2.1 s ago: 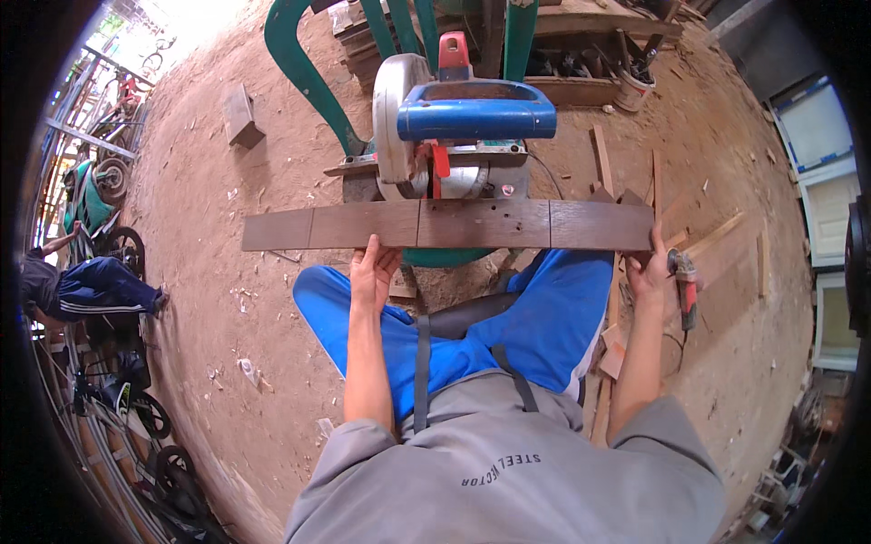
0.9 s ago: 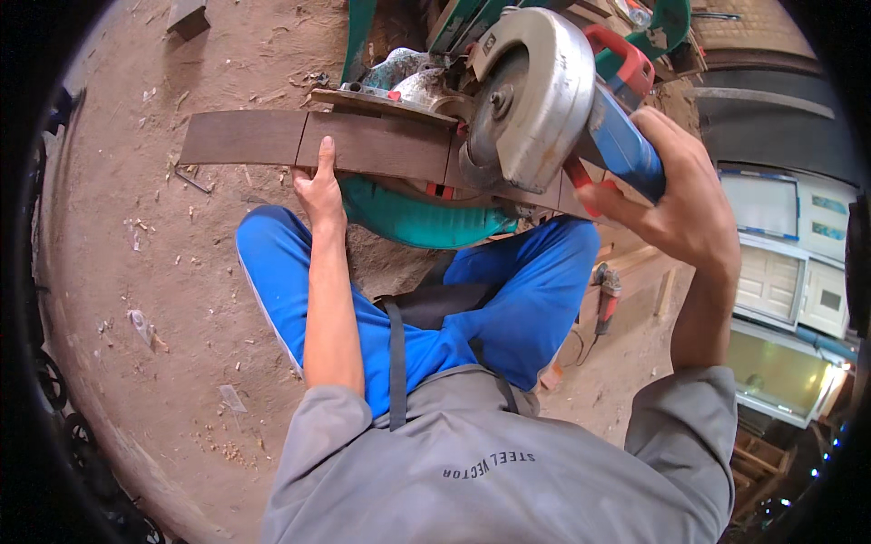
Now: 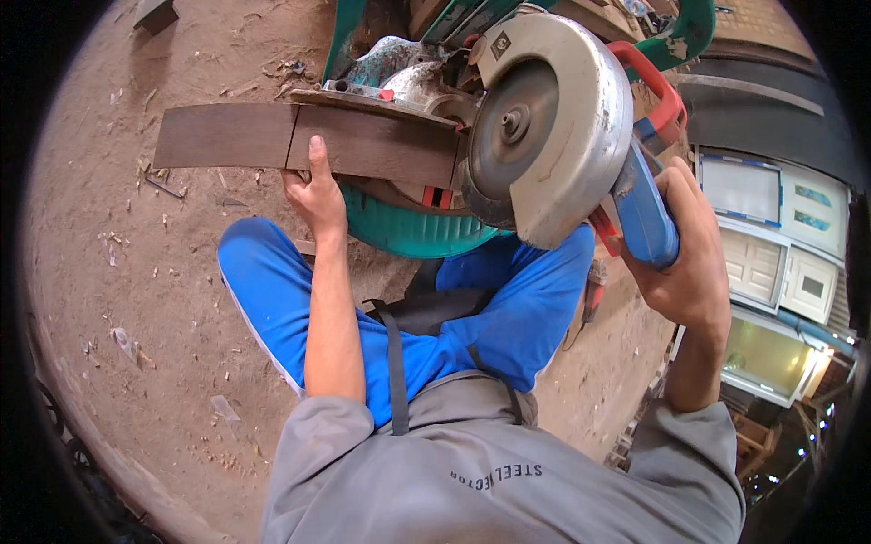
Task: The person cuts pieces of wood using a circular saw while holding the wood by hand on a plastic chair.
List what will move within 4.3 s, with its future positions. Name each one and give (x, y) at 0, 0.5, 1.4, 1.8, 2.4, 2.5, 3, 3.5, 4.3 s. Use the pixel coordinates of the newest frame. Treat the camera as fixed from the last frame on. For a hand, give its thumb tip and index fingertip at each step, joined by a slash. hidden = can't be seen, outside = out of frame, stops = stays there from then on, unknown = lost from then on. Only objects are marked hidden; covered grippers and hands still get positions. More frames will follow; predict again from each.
miter saw head with blue handle: (565, 136) (547, 147) (533, 154) (534, 155) (533, 156) (533, 157) (532, 158) (528, 163) (525, 164)
dark brown wooden plank: (354, 141) (347, 143) (331, 140) (332, 138) (335, 139) (336, 140) (334, 137) (332, 140) (330, 148)
right hand: (638, 245)/(651, 205) (615, 254)/(629, 228) (580, 283)/(592, 250) (573, 277)/(586, 251) (573, 281)/(583, 251) (574, 279)/(582, 251) (562, 276)/(576, 253) (548, 276)/(560, 264) (534, 278)/(552, 269)

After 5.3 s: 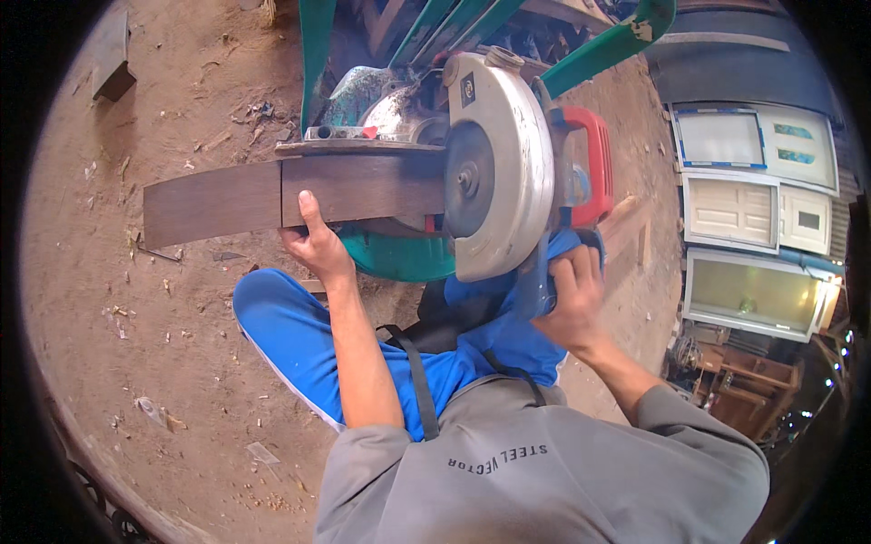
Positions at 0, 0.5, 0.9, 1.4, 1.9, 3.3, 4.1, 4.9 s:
miter saw head with blue handle: (506, 174) (538, 163) (546, 154) (548, 151) (549, 158) (534, 162) (525, 163) (525, 165)
dark brown wooden plank: (299, 193) (292, 196) (296, 198) (315, 199) (336, 210) (374, 186) (366, 188) (364, 188)
left hand: (304, 195)/(302, 189) (310, 196)/(297, 194) (276, 226)/(296, 204) (309, 217)/(278, 198) (300, 222)/(304, 227) (342, 187)/(281, 203) stops
right hand: (541, 288)/(553, 270) (614, 253)/(621, 227) (629, 242)/(635, 210) (630, 238)/(632, 202) (633, 240)/(638, 205) (606, 268)/(622, 235) (588, 281)/(595, 255) (581, 280)/(589, 259)

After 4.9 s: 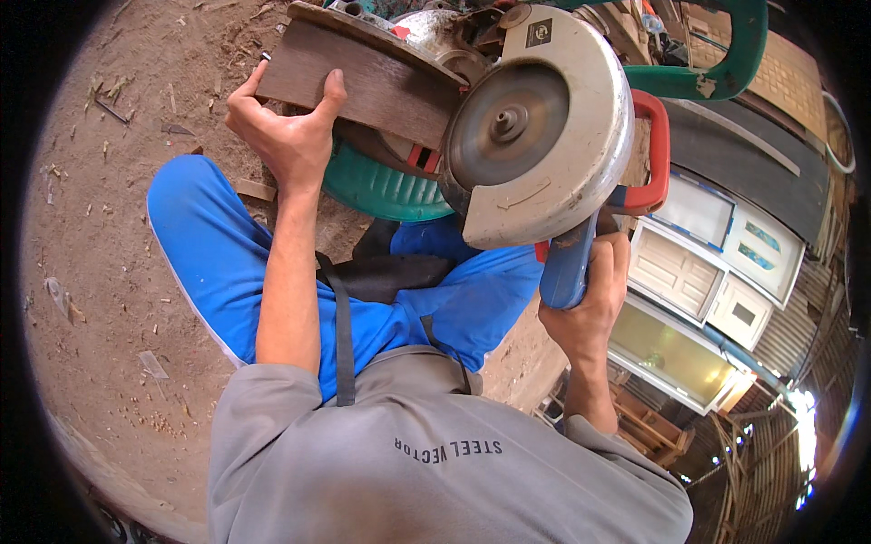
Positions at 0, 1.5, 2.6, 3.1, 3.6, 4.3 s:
miter saw head with blue handle: (547, 136) (536, 137) (533, 137) (530, 138) stops
right hand: (555, 273)/(577, 254) (525, 258)/(547, 261) (527, 261)/(543, 266) (517, 261)/(538, 262) (515, 260)/(535, 262) (512, 261)/(526, 260)

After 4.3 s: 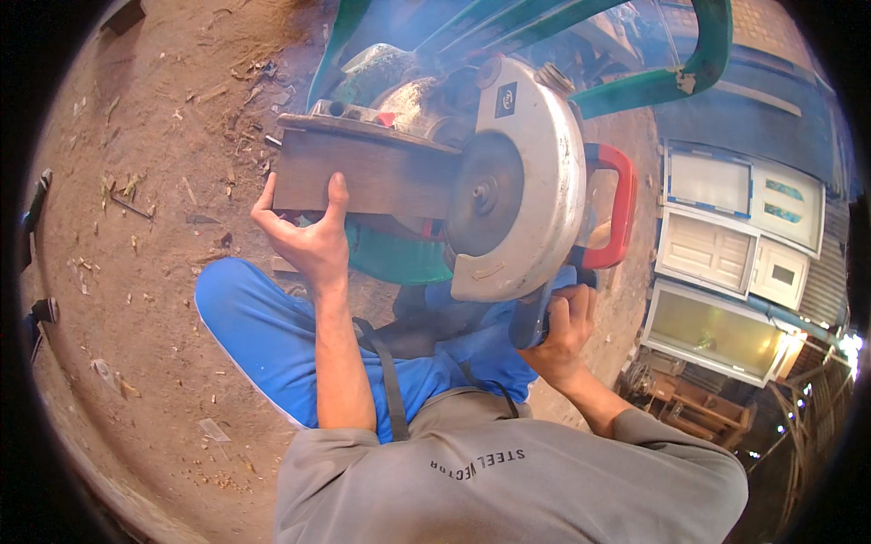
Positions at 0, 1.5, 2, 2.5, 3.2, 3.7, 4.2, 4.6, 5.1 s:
miter saw head with blue handle: (524, 190) (595, 198) (610, 173) (616, 181) stops
dark brown wooden plank: (367, 177) (376, 159) (373, 150) (292, 170) (546, 314) (596, 314) (614, 273) (617, 249) (617, 249)
short brown wooden piece: hidden hidden (610, 288) (494, 187) (559, 304) (609, 317) (628, 281) (638, 260) (638, 260)
left hand: (343, 174)/(281, 177) (333, 164)/(272, 164) (324, 159)/(260, 157) (247, 208)/(243, 191) (475, 328)/(462, 294) (555, 297)/(542, 270) (531, 273)/(519, 252) (427, 279)/(403, 267) (417, 287)/(388, 280)
right hand: (534, 307)/(546, 305) (610, 291)/(639, 231) (630, 268)/(665, 206) (542, 204)/(543, 200) (576, 314)/(567, 298) (599, 342)/(590, 316) (601, 303)/(592, 292) (527, 290)/(514, 285) (504, 325)/(495, 319)

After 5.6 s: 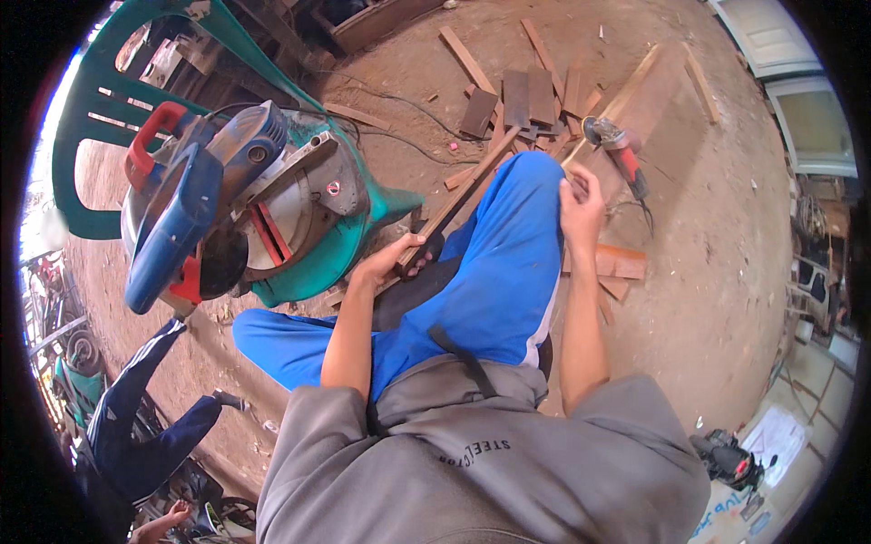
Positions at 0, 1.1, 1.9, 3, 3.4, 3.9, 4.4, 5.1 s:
miter saw head with blue handle: (184, 211) (184, 211) (184, 211) (211, 208) (224, 213) (236, 213) (242, 215) (245, 215)
brown wooden plank with holes: (456, 201) (293, 244) (283, 215) (263, 235) stops
left hand: (422, 238)/(428, 254) (234, 299)/(246, 294) (244, 269)/(210, 279) (255, 270)/(211, 280) stops
right hand: (566, 183)/(575, 169) (340, 229)/(330, 184) (331, 196)/(321, 168) (250, 228)/(202, 224) (289, 258)/(228, 243) (310, 270)/(261, 256) (319, 275)/(271, 258) (325, 276)/(276, 260)

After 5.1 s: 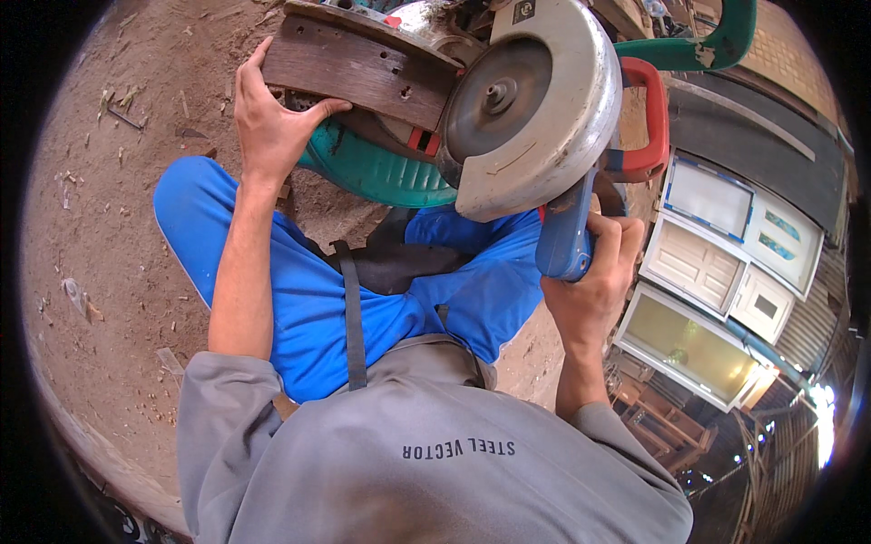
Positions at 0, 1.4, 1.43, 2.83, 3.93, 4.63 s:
miter saw head with blue handle: (540, 113) (539, 119) (539, 119) (529, 122) (522, 123) (509, 118)
left hand: (349, 101)/(277, 41) (351, 104)/(277, 41) (351, 104)/(277, 41) (349, 88)/(283, 40) (320, 61)/(280, 43) (312, 57)/(279, 41)
right hand: (564, 252)/(587, 219) (543, 245)/(571, 230) (543, 245)/(570, 230) (527, 237)/(553, 225) (517, 235)/(544, 224) (504, 234)/(527, 220)

